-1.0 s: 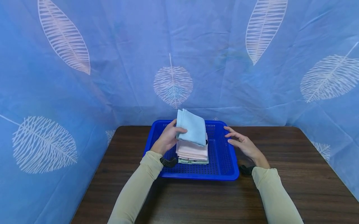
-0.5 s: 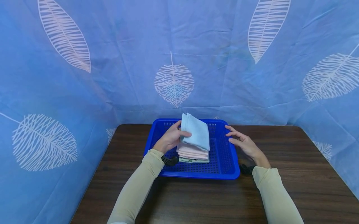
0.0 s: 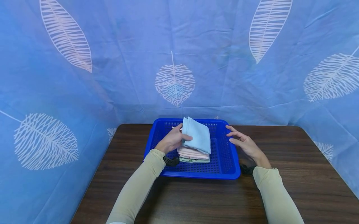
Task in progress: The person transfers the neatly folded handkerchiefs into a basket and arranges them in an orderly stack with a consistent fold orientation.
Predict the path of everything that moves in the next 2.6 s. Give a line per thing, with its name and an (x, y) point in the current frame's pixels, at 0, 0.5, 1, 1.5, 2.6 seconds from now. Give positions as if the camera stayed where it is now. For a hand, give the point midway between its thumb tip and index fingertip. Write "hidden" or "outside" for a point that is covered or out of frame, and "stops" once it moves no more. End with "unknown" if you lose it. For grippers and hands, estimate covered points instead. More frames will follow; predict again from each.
left hand: (194, 130) (192, 130) (187, 132) (186, 132) (190, 125)

